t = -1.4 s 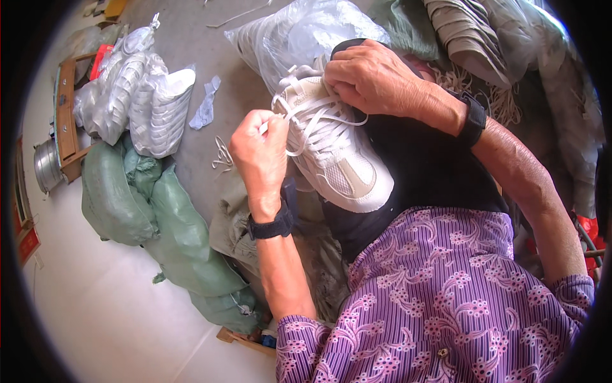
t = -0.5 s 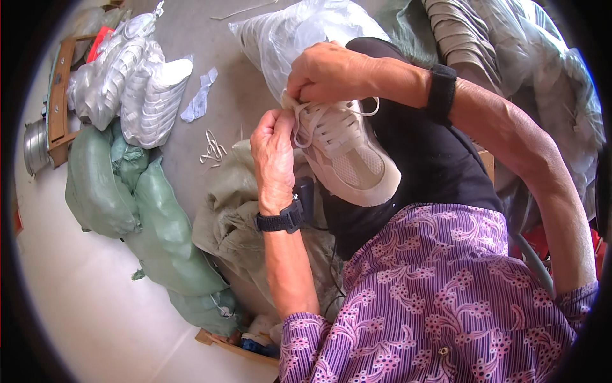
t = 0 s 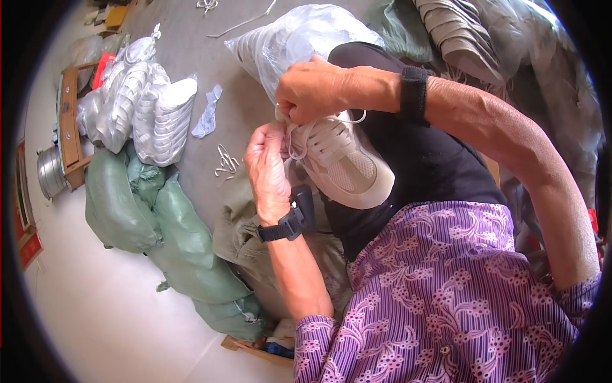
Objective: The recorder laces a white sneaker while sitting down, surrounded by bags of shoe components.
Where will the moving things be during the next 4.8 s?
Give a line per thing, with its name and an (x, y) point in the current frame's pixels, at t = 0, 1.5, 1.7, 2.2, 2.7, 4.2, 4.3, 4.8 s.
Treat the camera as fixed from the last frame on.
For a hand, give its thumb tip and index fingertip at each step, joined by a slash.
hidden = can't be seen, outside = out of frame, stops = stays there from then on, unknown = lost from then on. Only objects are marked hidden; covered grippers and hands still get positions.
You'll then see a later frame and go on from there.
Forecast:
white and beige sneaker upper: (337, 153) (336, 150) (329, 148) stops
flat white shoelace: (316, 136) (336, 113) (331, 115) (308, 116) (311, 116) (328, 113) (327, 111) (316, 113)
left hand: (276, 124)/(279, 123) (324, 93)/(328, 94) (324, 92)/(324, 94) (256, 98)/(254, 100) (267, 91)/(268, 92) (307, 116)/(298, 113) (307, 116)/(298, 113) (283, 123)/(278, 127)
right hand: (298, 112)/(296, 112) (341, 85)/(335, 86) (337, 86)/(332, 86) (335, 97)/(336, 94) (355, 100)/(359, 101) (336, 77)/(335, 76) stops

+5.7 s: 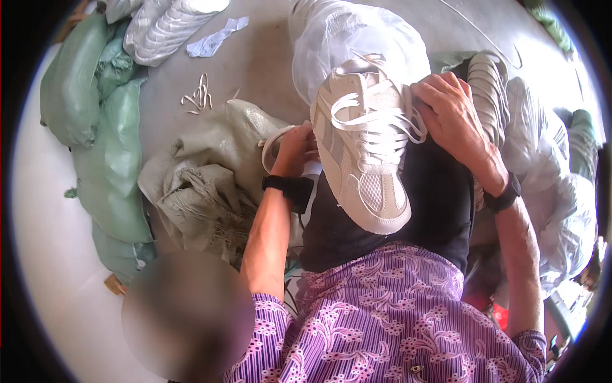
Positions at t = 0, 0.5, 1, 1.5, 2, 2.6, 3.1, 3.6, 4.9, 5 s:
white and beige sneaker upper: (363, 146) (369, 144) (368, 146) (301, 130) hidden hidden hidden hidden hidden hidden
white and beige sneaker upper: (279, 146) (300, 143) (187, 104) (91, 117) (373, 138) (392, 129) (390, 156) (386, 160) (380, 154) (378, 153)
flat white shoelace: (378, 124) (378, 124) (378, 124) (334, 128) hidden hidden hidden hidden hidden hidden
left hand: (313, 128)/(318, 132) (276, 141)/(268, 136) (158, 141)/(151, 137) (94, 112)/(63, 110) (341, 76)/(346, 63) (319, 54)/(310, 49) (403, 110)/(389, 74) (405, 107)/(416, 82) (373, 79)/(364, 65) (366, 76)/(359, 66)
right hand: (422, 104)/(415, 93) (429, 97)/(425, 89) (400, 100)/(397, 77) (352, 67)/(340, 48) (418, 192)/(415, 175) (395, 167)/(410, 139) (405, 99)/(401, 83) (414, 107)/(414, 98) (399, 97)/(394, 81) (398, 97)/(394, 81)

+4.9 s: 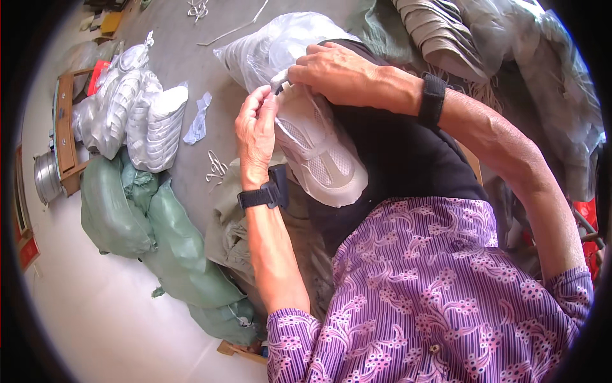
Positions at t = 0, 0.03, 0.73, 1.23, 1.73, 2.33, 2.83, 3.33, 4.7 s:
white and beige sneaker upper: (318, 146) (316, 146) (313, 154) (298, 158) (298, 133) stops
flat white shoelace: hidden hidden hidden hidden hidden (414, 110) (375, 158) (398, 135) (557, 83)
bunch of white shoelaces: hidden hidden hidden (431, 110) (436, 116) (403, 75) (343, 89) (359, 85) (436, 44)
left hand: (277, 94)/(272, 86) (273, 96)/(270, 89) (260, 100)/(259, 96) (239, 109)/(251, 108) (250, 100)/(245, 94) (289, 75)/(316, 98) (324, 130)/(340, 161) (349, 124)/(342, 124) outside/(444, 13)
right hand: (312, 87)/(299, 78) (312, 87)/(298, 78) (318, 100)/(301, 93) (444, 94)/(443, 94) (425, 74)/(415, 68) (400, 238)/(399, 224) (374, 108)/(368, 87) (402, 84)/(399, 88) unknown

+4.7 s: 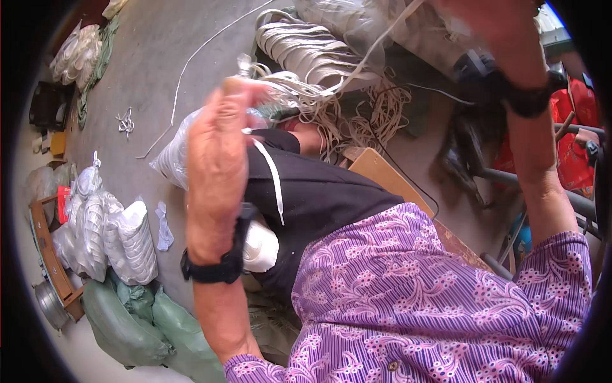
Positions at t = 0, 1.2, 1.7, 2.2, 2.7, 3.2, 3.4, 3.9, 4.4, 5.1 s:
white and beige sneaker upper: (258, 245) (258, 245) (258, 245) (258, 245) (258, 245) (191, 268) stops
flat white shoelace: (349, 77) (298, 196) (236, 266) (236, 260) (239, 235) (240, 230) (240, 228) (242, 228) (240, 230) (243, 226)
bunch of white shoelaces: (292, 94) (279, 133) stops
left hand: (220, 92)/(248, 91) (166, 281)/(174, 274) (223, 271)/(232, 261) (229, 271)/(223, 264) (238, 238)/(232, 236) (233, 236)/(231, 238) (234, 236)/(232, 239) (237, 234)/(237, 238) (235, 237)/(234, 243) (236, 229)/(238, 233)
right hand: outside (484, 16)/outside (242, 249)/(231, 247) (253, 232)/(254, 229) (252, 226)/(251, 222) (261, 231)/(261, 225) (261, 230)/(263, 225) (263, 232)/(264, 227) stops

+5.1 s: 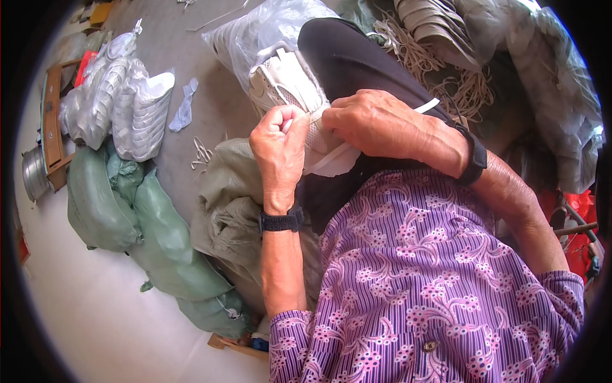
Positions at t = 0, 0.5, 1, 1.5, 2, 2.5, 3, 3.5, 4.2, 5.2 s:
white and beige sneaker upper: (296, 101) (295, 100) (293, 101) (292, 102) (293, 105) (297, 105) (300, 104) (301, 104) (301, 103) (308, 104)
left hand: (304, 115)/(302, 121) (309, 112)/(307, 114) (293, 114)/(290, 114) (297, 112)/(292, 112) (292, 116)/(288, 116) (298, 114)/(294, 111) (298, 108)/(296, 108) (293, 112)/(291, 113) (299, 105)/(295, 109) (311, 105)/(306, 111)

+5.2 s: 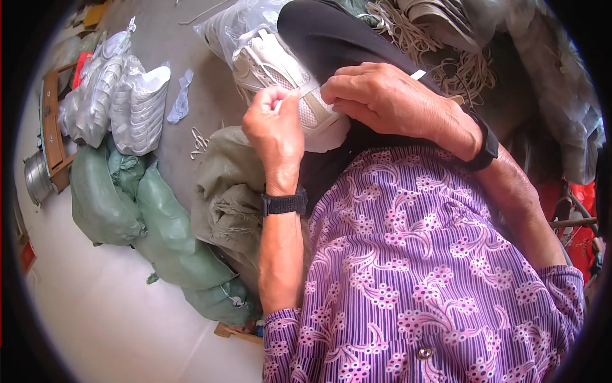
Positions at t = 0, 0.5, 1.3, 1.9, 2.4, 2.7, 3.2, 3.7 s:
white and beige sneaker upper: (289, 86) (280, 88) (279, 96) (276, 97) (271, 87) stops
flat white shoelace: (308, 90) (315, 116) (310, 123) (300, 138) (297, 101) (303, 139) (300, 138) (309, 123)
left hand: (297, 88)/(292, 94) (272, 97)/(267, 93) (268, 95)/(269, 92) (271, 108)/(267, 111) (281, 93)/(279, 100) (277, 108)/(276, 108) (269, 109)/(267, 112) (281, 97)/(279, 96)
right hand: (341, 106)/(337, 97) (302, 69)/(299, 63) (286, 81)/(273, 74) (320, 82)/(302, 72) (323, 92)/(301, 84) (326, 90)/(309, 80) (333, 83)/(314, 72) (320, 83)/(305, 73)

